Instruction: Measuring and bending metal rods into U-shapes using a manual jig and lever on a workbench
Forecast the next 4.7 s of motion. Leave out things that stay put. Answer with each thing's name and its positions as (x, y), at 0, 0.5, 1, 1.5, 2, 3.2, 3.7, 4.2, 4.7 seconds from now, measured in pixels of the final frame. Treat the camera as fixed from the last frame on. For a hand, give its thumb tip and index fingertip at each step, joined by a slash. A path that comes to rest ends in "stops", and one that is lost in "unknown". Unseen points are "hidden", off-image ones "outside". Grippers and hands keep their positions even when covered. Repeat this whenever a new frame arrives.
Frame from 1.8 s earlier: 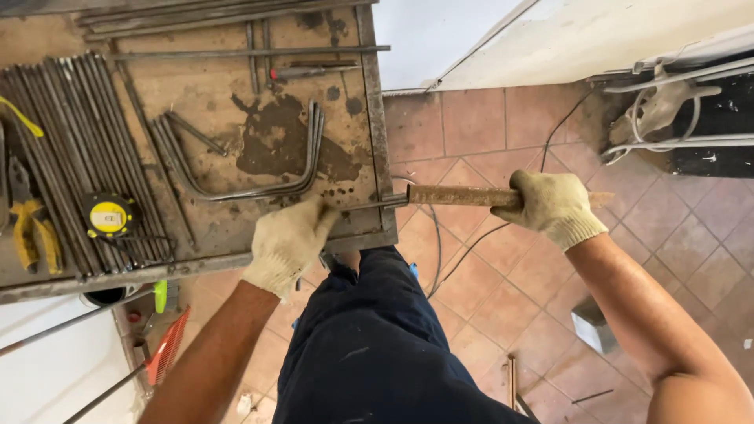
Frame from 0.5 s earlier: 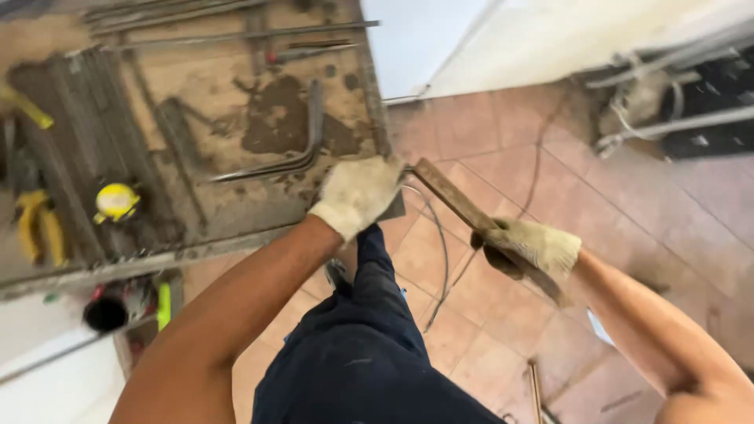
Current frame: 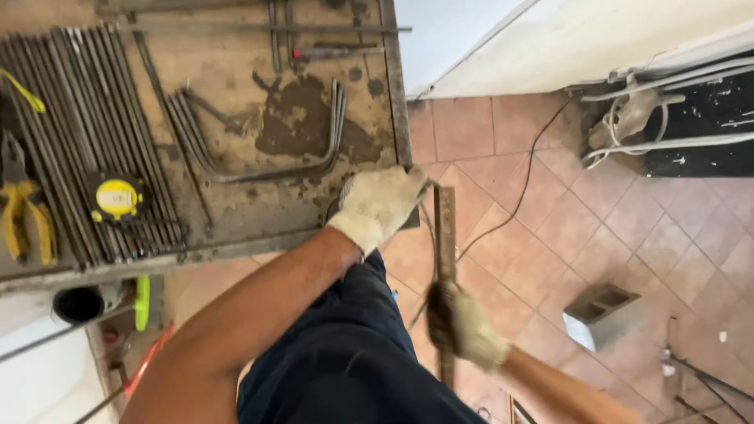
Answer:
rusty square metal tube lever: (447, 283) (481, 358) (483, 344) (492, 349) (501, 349) (518, 329) (476, 82) (349, 79) (355, 77)
bent metal rod: (426, 184) (425, 194) (400, 213) (392, 197) (395, 204) (390, 190) (402, 207) (359, 214) (316, 222)
left hand: (427, 190)/(412, 184) (423, 186)/(404, 197) (328, 243)/(348, 216) (355, 253)/(351, 232) (363, 255)/(360, 226) (346, 256)/(350, 217) (310, 161)/(335, 216) (230, 176)/(258, 224) (221, 179)/(228, 172)
right hand: (445, 273)/(446, 300) (477, 352)/(473, 375) (486, 337)/(473, 362) (493, 337)/(480, 361) (502, 336)/(492, 364) (514, 337)/(501, 329) (499, 118)/(492, 85) (346, 103)/(340, 60) (345, 178)/(349, 168)

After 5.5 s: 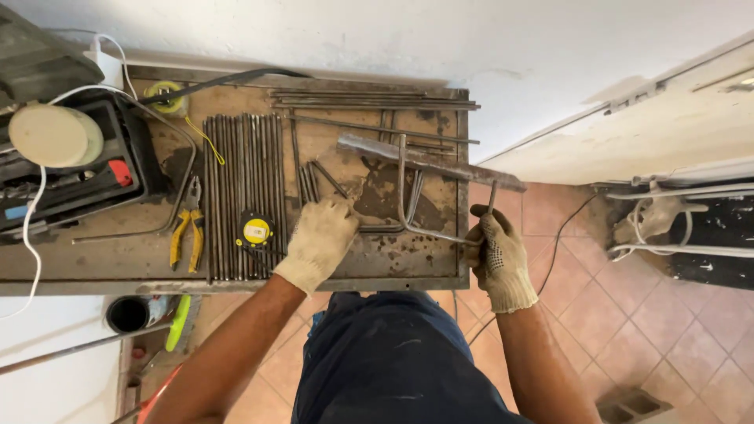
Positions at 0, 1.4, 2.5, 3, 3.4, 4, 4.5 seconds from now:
bent metal rod: (442, 236) (368, 271) (368, 288) stops
U-shaped metal rod: (375, 228) (368, 273) (368, 290) stops
left hand: (350, 228)/(350, 227) (322, 250)/(306, 267) (325, 267)/(307, 277) (331, 270)/(308, 283) (327, 267)/(304, 281) (327, 262)/(303, 278) (332, 268)/(309, 280)
right hand: (481, 215)/(474, 208) (410, 243)/(423, 247) (408, 262)/(426, 269) (403, 264)/(422, 266) (402, 265)/(424, 273) (402, 265)/(425, 275) (408, 261)/(426, 272)

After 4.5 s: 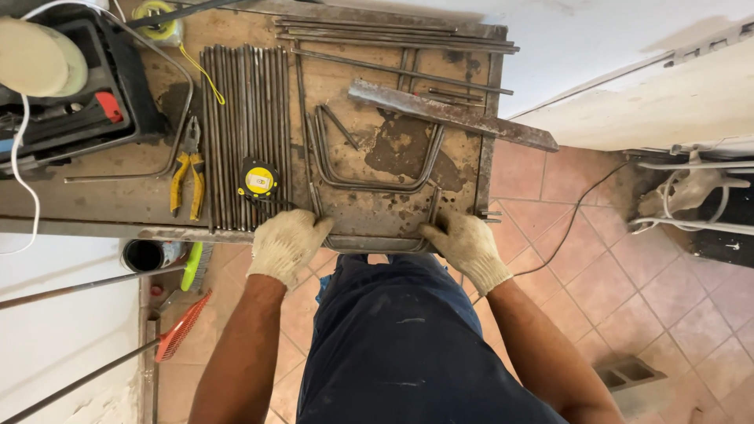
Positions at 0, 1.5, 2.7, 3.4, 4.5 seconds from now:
bent metal rod: (376, 249) (397, 188) (400, 189) (398, 188) (443, 177)
left hand: (339, 226)/(315, 236) (352, 172)/(353, 162) (345, 176)/(353, 162) (341, 179)/(353, 162) (434, 172)/(446, 152)
right hand: (421, 222)/(439, 235) (463, 185)/(459, 167) (462, 182)/(459, 164) (466, 178)/(460, 163) (435, 256)/(436, 237)

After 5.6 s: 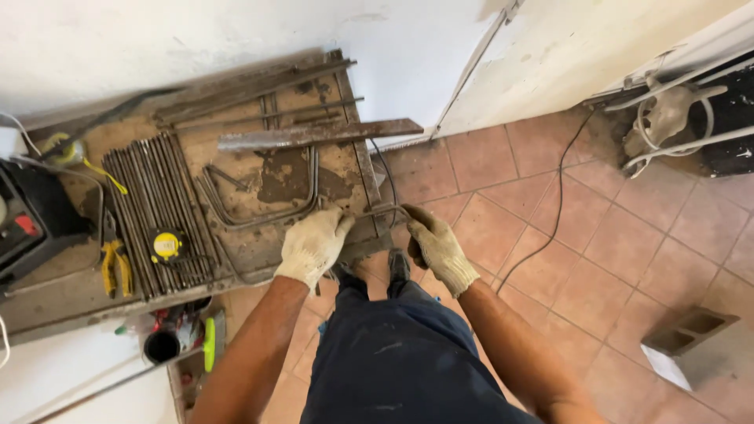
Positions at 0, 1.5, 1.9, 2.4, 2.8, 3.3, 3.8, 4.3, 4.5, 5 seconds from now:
rusty square metal tube lever: (320, 135) (320, 135) (320, 135) (337, 135) (437, 213) (444, 214) (435, 216) (432, 209) (446, 192) (449, 200)
left hand: (350, 220)/(341, 227) (332, 221)/(332, 230) (313, 216)/(311, 223) (355, 223)/(345, 224) stops
right hand: (411, 220)/(403, 209) (275, 229)/(271, 209) (197, 232)/(205, 215) (349, 156)/(346, 128) (431, 226)/(434, 203) (433, 228)/(439, 207) (425, 229)/(427, 208) (422, 226)/(437, 215) (439, 210)/(449, 188) (447, 217)/(455, 194)

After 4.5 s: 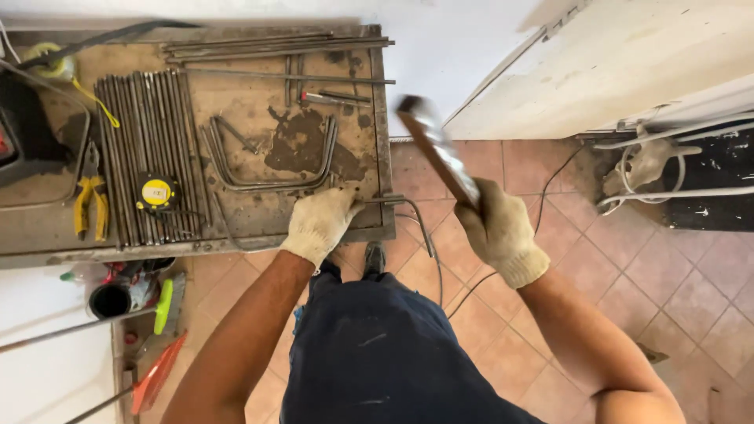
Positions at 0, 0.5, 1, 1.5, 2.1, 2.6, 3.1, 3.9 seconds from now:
rusty square metal tube lever: (465, 191) (469, 200) (450, 211) (483, 331) (452, 308) (432, 294) (422, 299) (412, 302)
right hand: (455, 208)/(468, 188) (465, 216)/(475, 195) (447, 227)/(456, 208) (481, 321)/(474, 343) (447, 303)/(437, 305) (430, 280)/(422, 284) (416, 285)/(407, 300) (413, 287)/(400, 302)

